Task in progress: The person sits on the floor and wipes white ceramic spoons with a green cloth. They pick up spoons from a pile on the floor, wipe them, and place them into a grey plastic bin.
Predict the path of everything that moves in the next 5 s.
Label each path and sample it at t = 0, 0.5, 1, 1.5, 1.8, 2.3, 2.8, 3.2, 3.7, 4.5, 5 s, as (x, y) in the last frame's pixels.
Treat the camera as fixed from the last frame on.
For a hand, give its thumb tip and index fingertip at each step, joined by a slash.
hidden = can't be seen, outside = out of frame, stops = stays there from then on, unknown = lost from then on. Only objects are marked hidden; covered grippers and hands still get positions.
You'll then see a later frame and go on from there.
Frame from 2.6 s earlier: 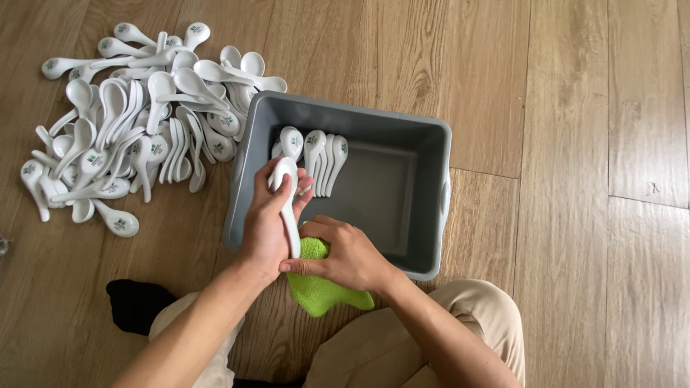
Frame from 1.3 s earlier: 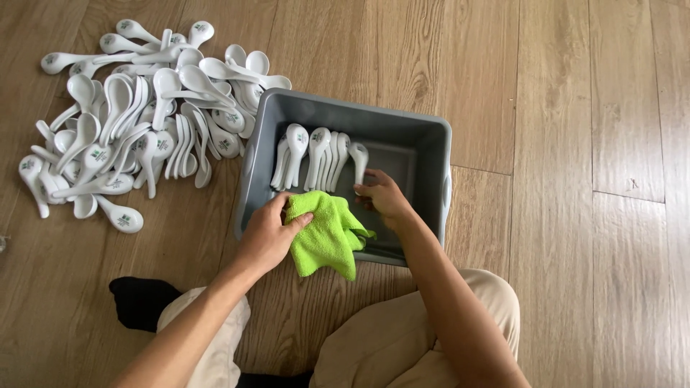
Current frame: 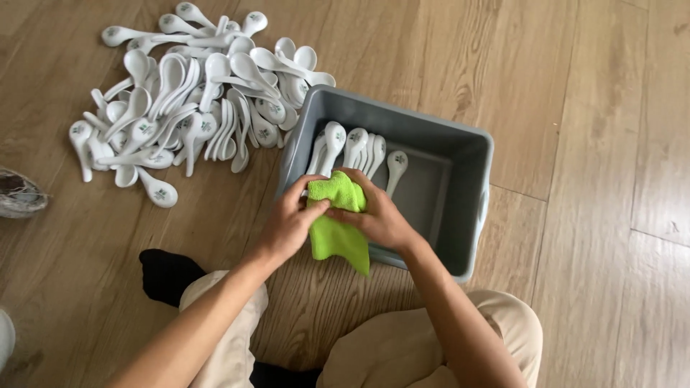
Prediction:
green cloth: (339, 221) (327, 223) (344, 219) (367, 217) (366, 228) (354, 237) (356, 247) (368, 228) (357, 256) (358, 232) (352, 242)
white ceramic spoon: (240, 151) (240, 150) (252, 167) (345, 172) (335, 175) (339, 173) (349, 181) (338, 208) (332, 188) (335, 206) (331, 189)
left hand: (329, 201)/(329, 182) (238, 192)/(242, 180) (251, 171)/(253, 167) (342, 184)/(340, 161) (312, 161)/(306, 146) (329, 177)/(338, 163) (337, 179)/(354, 174) (337, 190)/(351, 184) (324, 169)/(336, 162) (341, 179)/(354, 171) (327, 169)/(343, 168)
right hand: (321, 216)/(328, 170) (318, 220)/(332, 178) (333, 217)/(348, 171) (360, 214)/(376, 167) (355, 223)/(354, 183) (341, 237)/(345, 190) (343, 227)/(341, 197) (358, 206)/(366, 178) (341, 239)/(335, 218) (353, 213)/(355, 185) (349, 229)/(348, 197)

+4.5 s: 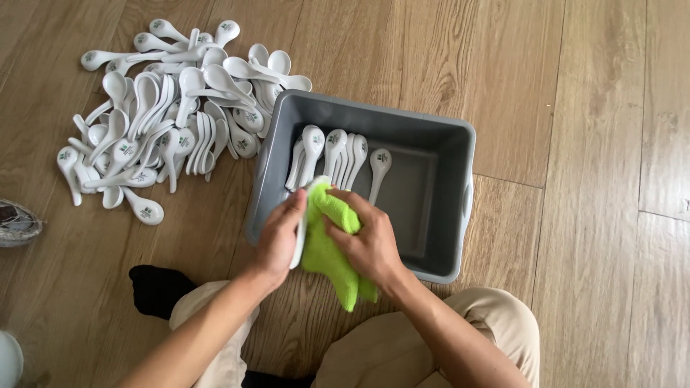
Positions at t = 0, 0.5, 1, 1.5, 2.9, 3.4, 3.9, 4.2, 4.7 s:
green cloth: (332, 241) (325, 253) (325, 280) (337, 226) (345, 232) (344, 259) (346, 266) (345, 253) (342, 280)
white ceramic spoon: (303, 218) (299, 200) (301, 193) (316, 203) (315, 205) (314, 195) (317, 198) (311, 199) (310, 192)
left hand: (306, 190)/(326, 179) (294, 179)/(315, 176) (287, 176)/(311, 165) (312, 185)/(332, 180) (308, 172)/(331, 169) (306, 181)/(324, 169) (306, 185)/(328, 176) (300, 179)/(326, 174) (300, 177)/(322, 168)
right hand: (325, 223)/(327, 193) (320, 240)/(318, 207) (311, 264)/(297, 235) (324, 233)/(320, 203) (345, 215)/(347, 182) (323, 241)/(316, 206) (326, 248)/(314, 217) (336, 240)/(327, 205) (324, 261)/(308, 235)

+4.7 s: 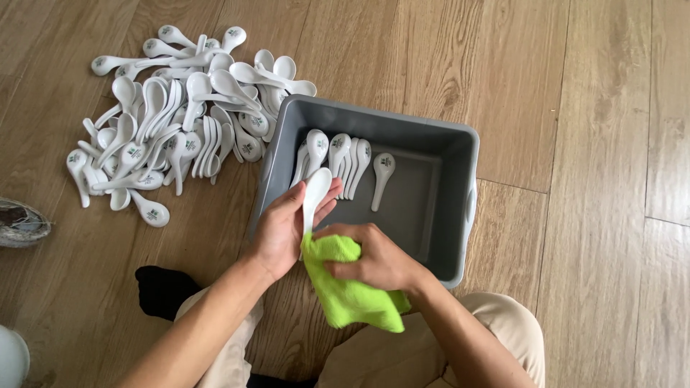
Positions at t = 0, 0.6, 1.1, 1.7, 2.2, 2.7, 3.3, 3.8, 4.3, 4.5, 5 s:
green cloth: (345, 285) (350, 247) (360, 237) (349, 270) (334, 262) (345, 245) (337, 252) (345, 242) (340, 272) (353, 236) (343, 256)
white ceramic spoon: (314, 196) (323, 201) (327, 212) (315, 186) (299, 176) (322, 182) (310, 188) (310, 218) (318, 194) (317, 208) (322, 192)
left hand: (304, 182)/(326, 173) (327, 233)/(335, 181) (332, 232)/(344, 185) (306, 182)/(315, 163) (288, 173)/(296, 156) (322, 190)/(318, 169) (320, 185)/(312, 183) (321, 190)/(320, 193) (318, 195)/(312, 173) (322, 202)/(324, 188) (307, 183)/(322, 170)
right hand: (328, 265)/(312, 239) (342, 228)/(342, 194) (351, 219)/(350, 185) (336, 255)/(321, 224) (326, 253)/(316, 220) (334, 238)/(335, 201) (332, 249)/(320, 216) (340, 230)/(338, 194) (330, 263)/(313, 235) (351, 223)/(351, 190) (331, 243)/(324, 208)

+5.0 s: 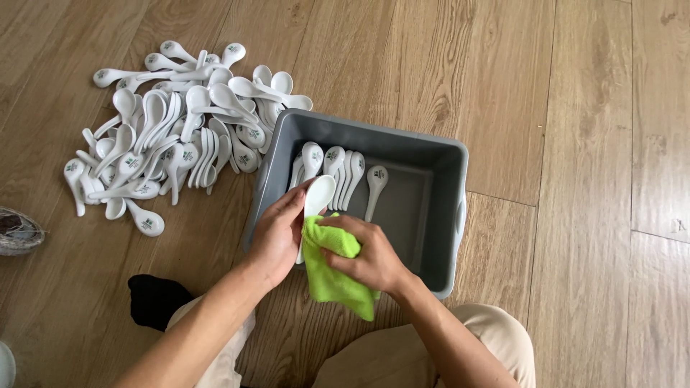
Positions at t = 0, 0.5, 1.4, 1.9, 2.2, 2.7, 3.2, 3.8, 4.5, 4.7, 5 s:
green cloth: (335, 266) (342, 270) (350, 259) (321, 263) (316, 262) (314, 263) (314, 262) (314, 248) (297, 243) stops
white ceramic spoon: (316, 203) (323, 204) (366, 200) (379, 190) (381, 187) (377, 184) (374, 181) stops
left hand: (301, 194)/(316, 181) (311, 204)/(321, 191) (341, 254)/(325, 211) (303, 254)/(305, 234) (297, 255)/(299, 233) (296, 256)/(297, 232) (298, 255)/(297, 230) (298, 247)/(301, 218) (247, 189)/(247, 169) (240, 191)/(258, 162) (249, 197)/(255, 169)
right hand: (324, 253)/(318, 219) (325, 258)/(321, 238) (342, 200)/(337, 218) (370, 198)/(377, 192) (370, 199)/(390, 192) (371, 191)/(389, 186) (370, 187)/(386, 182) (314, 254)/(320, 195) (289, 237)/(300, 199) (282, 235)/(292, 198) (286, 234)/(297, 201)

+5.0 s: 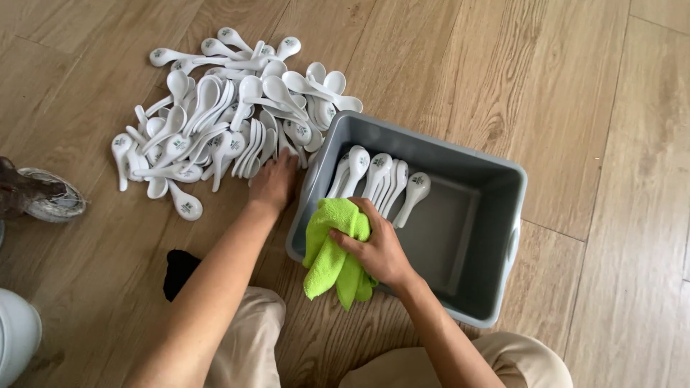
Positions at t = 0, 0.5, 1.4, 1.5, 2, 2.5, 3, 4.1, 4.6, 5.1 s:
green cloth: (336, 248) (342, 254) (345, 254) (346, 255) (347, 254) (365, 240) (373, 264) (404, 240) (403, 236) (381, 251)
white ceramic spoon: (288, 151) (291, 163) (289, 166) (288, 163) (286, 169) (338, 194) (384, 229) (398, 195) (386, 207) (382, 193)
left hand: (284, 192)/(294, 165) (281, 197)/(293, 179) (283, 203)/(297, 181) (281, 201)/(294, 180) (278, 179)/(287, 165) (339, 189)/(337, 177) (374, 223)/(373, 214) (391, 195)/(400, 181) (381, 198)/(392, 185) (366, 190)/(373, 176)
right hand: (331, 237)/(343, 205) (338, 247)/(351, 213) (340, 246)/(353, 211) (340, 247)/(353, 212) (343, 245)/(356, 210) (372, 233)/(392, 193) (371, 251)/(378, 215) (402, 221)/(415, 190) (401, 218)/(421, 188) (374, 246)/(376, 211)

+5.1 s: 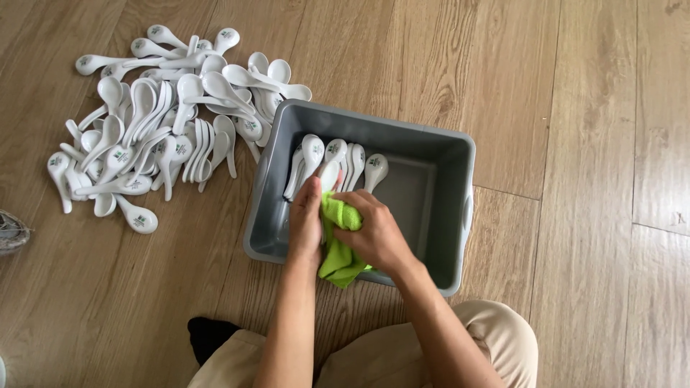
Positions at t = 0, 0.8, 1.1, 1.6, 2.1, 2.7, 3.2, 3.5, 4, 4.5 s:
green cloth: (341, 237) (347, 238) (345, 231) (351, 219) (349, 246) (351, 257) (340, 237) (356, 259) (353, 222) (373, 218)
white ceramic spoon: (329, 180) (336, 181) (340, 179) (332, 196) (329, 189) (329, 192) (333, 186) (325, 193) (335, 193) (334, 191)
left hand: (316, 178)/(324, 163) (332, 175)/(340, 168) (334, 177)/(339, 168) (327, 176)/(340, 175) (315, 177)/(335, 177) (321, 180)/(332, 172) (324, 183)/(334, 168) (313, 179)/(324, 169) (353, 213)/(339, 173) (345, 223)/(334, 174)
right hand: (333, 233)/(331, 198) (340, 230)/(337, 196) (340, 222)/(341, 188) (349, 207)/(356, 172) (339, 233)/(338, 202) (349, 250)/(330, 225) (333, 231)/(328, 195) (359, 249)/(337, 227) (351, 214)/(351, 179) (376, 205)/(376, 168)

